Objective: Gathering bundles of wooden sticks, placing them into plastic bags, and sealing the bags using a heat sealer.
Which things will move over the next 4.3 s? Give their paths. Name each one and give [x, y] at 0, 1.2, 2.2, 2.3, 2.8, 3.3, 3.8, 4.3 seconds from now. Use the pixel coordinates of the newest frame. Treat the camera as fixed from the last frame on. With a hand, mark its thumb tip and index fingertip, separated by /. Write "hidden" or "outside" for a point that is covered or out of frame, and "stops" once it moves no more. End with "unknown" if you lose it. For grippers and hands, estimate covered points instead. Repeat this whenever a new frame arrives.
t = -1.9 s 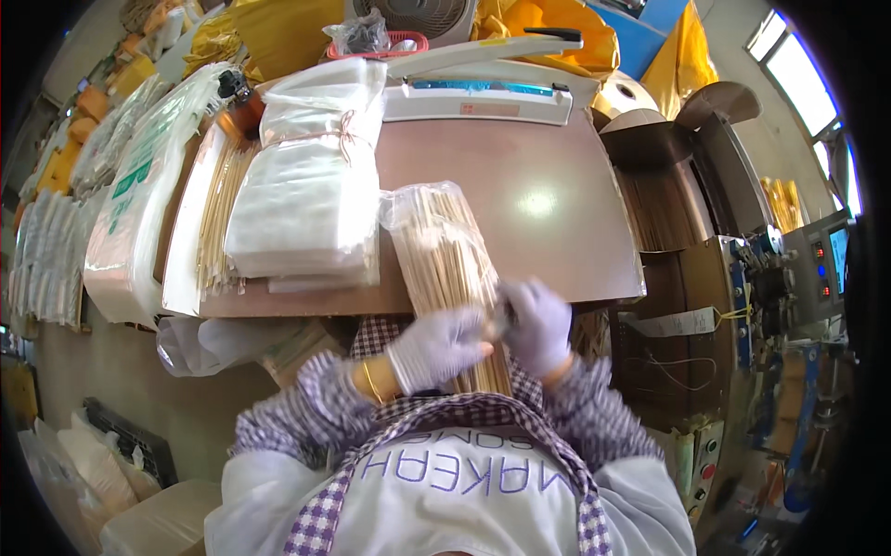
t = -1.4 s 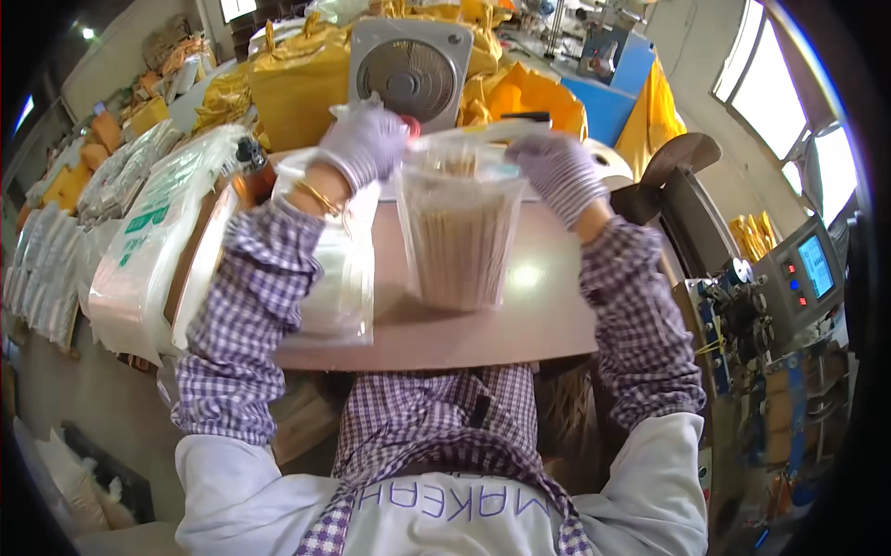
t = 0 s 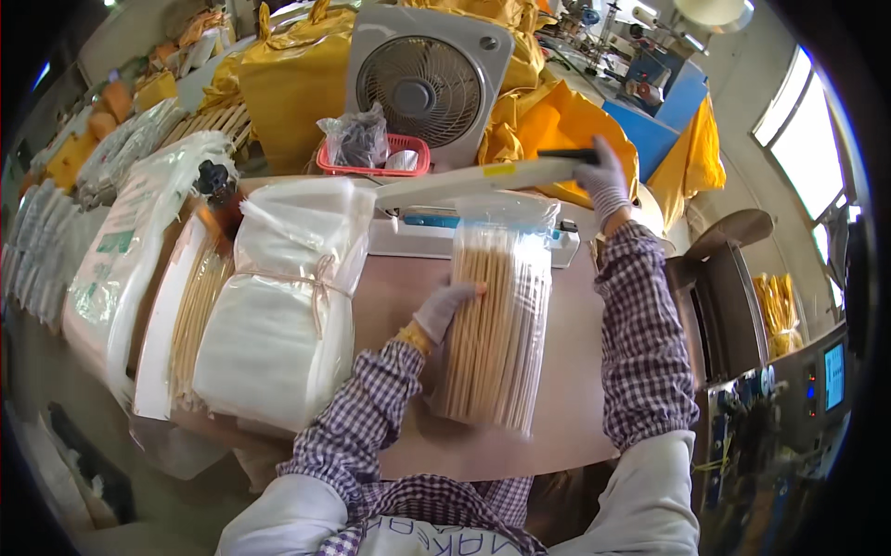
clear bag filled with wooden sticks: [494, 320] [530, 271] [392, 382] [293, 389] [218, 438] [244, 434] hidden hidden
large clear plastic sack with green print: [181, 448] [200, 433] [219, 506] [215, 510] [223, 537] [195, 541] [183, 478] [204, 501]
left hand: [479, 284]/[484, 278] [133, 421]/[122, 416] [145, 486]/[152, 482] [151, 485]/[158, 483] [146, 513]/[153, 505] [142, 491]/[143, 486] [98, 451]/[104, 451] [546, 441]/[551, 411]
right hand: [585, 165]/[598, 136] [569, 205]/[581, 173] [426, 444]/[407, 431] [328, 477]/[308, 464] [223, 479]/[212, 458] [247, 491]/[232, 478] [217, 459]/[209, 444] [603, 356]/[636, 332]

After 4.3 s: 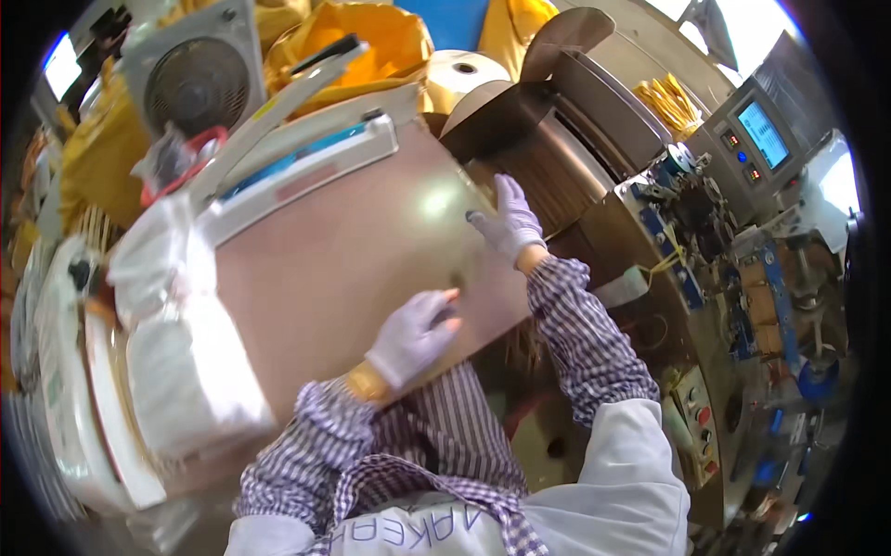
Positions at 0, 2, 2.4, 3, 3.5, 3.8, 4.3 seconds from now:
bundle of wrapped wooden sticks: [543, 188] [543, 188] [543, 188] [543, 188] [315, 301] [324, 294] [315, 297]
left hand: [445, 324]/[435, 291] [282, 320]/[241, 305] [105, 382]/[96, 372] [128, 392]/[126, 395] [276, 321]/[248, 313] [276, 275]/[293, 277] [279, 453]/[199, 318]
right hand: [471, 213]/[496, 174] [491, 201]/[499, 201] [480, 186]/[474, 175] [404, 257]/[386, 226] [289, 292]/[314, 248] [282, 276]/[320, 238] [282, 441]/[238, 297]

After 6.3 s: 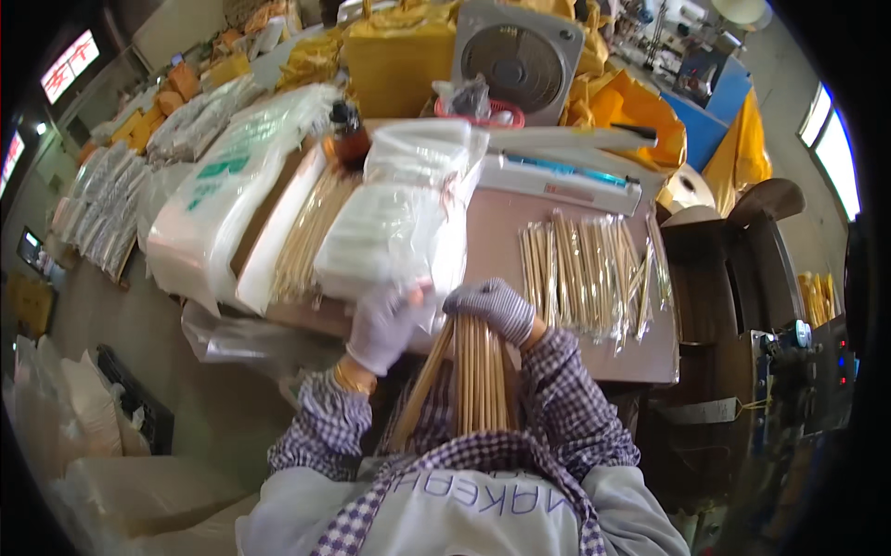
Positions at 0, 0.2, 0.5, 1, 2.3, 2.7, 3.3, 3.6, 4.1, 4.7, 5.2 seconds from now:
bundle of wrapped wooden sticks: [477, 373] [481, 381] [475, 379] [478, 374] [522, 371] [488, 267] [494, 263] [487, 271] stops
bundle of wrapped wooden sticks: [585, 275] [585, 275] [585, 275] [585, 275] [585, 275] [585, 275] [585, 275] [586, 278] [568, 237] [584, 317] [560, 375]
small clear plastic bag: [404, 250] [411, 243] [417, 234] [429, 238] [526, 334] [488, 240] [496, 252] [489, 258] stops
left hand: [420, 296]/[421, 289] [413, 292]/[411, 289] [451, 303]/[440, 298] [434, 307]/[429, 294] [493, 429]/[497, 423] [482, 317]/[472, 311] [523, 290]/[512, 279] [532, 270]/[512, 270] [565, 247]/[552, 241] [566, 344]/[579, 318] [552, 353]/[569, 357]
right hand: [456, 306]/[447, 310] [451, 310]/[444, 316] [438, 306]/[433, 313] [442, 297]/[441, 308] [537, 389]/[516, 358] [484, 309]/[478, 299] [641, 270]/[653, 258] [623, 273]/[637, 267] [560, 242]/[576, 228] [582, 297]/[625, 239] [584, 301]/[591, 273]

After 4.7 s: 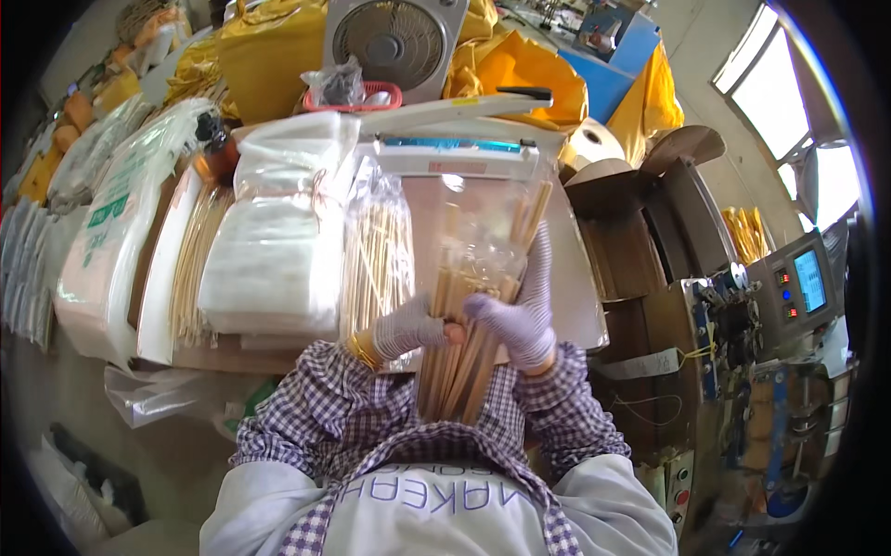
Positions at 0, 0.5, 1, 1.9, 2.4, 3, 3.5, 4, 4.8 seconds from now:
heat sealer lever with black handle: [459, 108] [459, 108] [459, 108] [459, 108] [459, 108] [459, 108] [459, 108] [448, 106] [440, 122]
bundle of wrapped wooden sticks: [379, 271] [379, 271] [379, 271] [398, 288] [448, 331] [440, 209] [429, 247] [459, 228] [480, 206]
bundle of wrapped wooden sticks: [471, 327] [460, 381] [456, 382] [425, 398] [467, 360] [461, 214] [448, 248] [473, 224] [490, 201]
small clear plastic bag: [379, 253] [379, 253] [379, 253] [395, 284] [449, 331] [451, 176] [435, 226] [463, 218] [480, 201]
left hand: [467, 342]/[481, 305] [452, 354]/[479, 346] [448, 350]/[470, 346] [425, 380]/[425, 369] [458, 314]/[467, 306] [384, 115]/[391, 120] [423, 247]/[391, 190] [438, 180]/[440, 183] [451, 232]/[427, 221]
right hand: [472, 292]/[519, 215] [482, 287]/[487, 254] [464, 294]/[447, 274] [426, 375]/[420, 353] [493, 292]/[494, 273] [570, 146]/[561, 140] [517, 120]/[511, 115] [529, 90]/[537, 61] [544, 142]/[540, 116]

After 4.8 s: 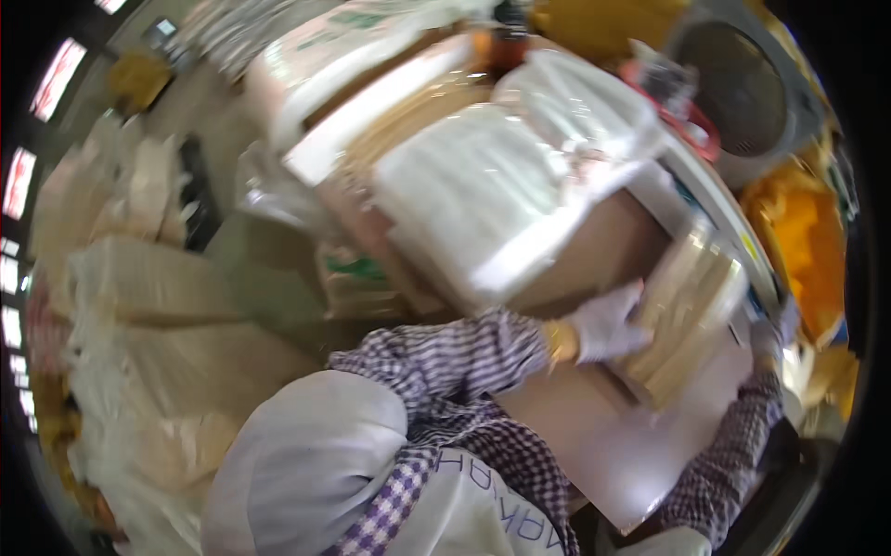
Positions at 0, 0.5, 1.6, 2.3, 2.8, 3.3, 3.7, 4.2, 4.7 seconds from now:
heat sealer lever with black handle: [717, 202] [699, 192] [745, 213] stops
large clear plastic sack with green print: [299, 222] [283, 252] [306, 320] [278, 333] [266, 301] [260, 262] stops
bundle of wrapped wooden sticks: [682, 313] [654, 306] [321, 188] [348, 252] [318, 308] hidden hidden hidden hidden
bundle of wrapped wooden sticks: [692, 318] [663, 312] [323, 194] [350, 256] [319, 310] hidden hidden hidden hidden
small clear plastic bag: [686, 309] [660, 304] [328, 180] [355, 244] [317, 308] hidden hidden hidden hidden
bundle of wrapped wooden sticks: hidden hidden hidden hidden hidden hidden [713, 479] [709, 444] [690, 416]
left hand: [643, 331]/[635, 293] [230, 179]/[231, 178] [218, 267]/[228, 251] [218, 265]/[231, 265] [213, 292]/[229, 292] [279, 235]/[290, 212] [649, 471]/[673, 439] [719, 436]/[750, 385] [705, 380]/[705, 358]
right hand: [774, 318]/[793, 292] [753, 299]/[782, 284] [289, 273]/[286, 246] [305, 305]/[313, 285] [302, 303]/[306, 297] [555, 382]/[589, 362] [707, 448]/[732, 464] [723, 441]/[720, 443] [709, 385]/[713, 371]

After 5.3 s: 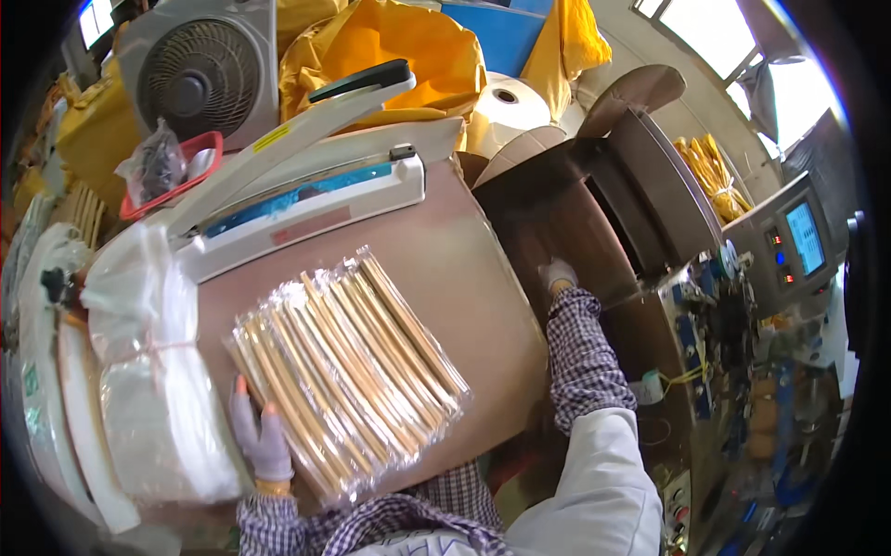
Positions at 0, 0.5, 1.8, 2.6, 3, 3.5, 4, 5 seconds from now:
bundle of wrapped wooden sticks: [348, 373] [348, 373] [209, 470] outside outside outside outside [253, 500]
small clear plastic bag: hidden hidden hidden hidden [164, 453] [194, 481] [191, 496] [231, 448]
left hand: [267, 407]/[242, 381] [273, 404]/[248, 377] [248, 508]/[213, 398] [327, 513]/[360, 467] [170, 463]/[155, 455] [231, 498]/[240, 496] [154, 493]/[169, 500] [252, 496]/[255, 481]
right hand: [538, 265]/[549, 260] [545, 255]/[548, 254] [252, 518]/[240, 370] [330, 528]/[302, 503] [304, 513]/[288, 498] [243, 510]/[237, 498] [267, 508]/[261, 492] [321, 519]/[294, 466]

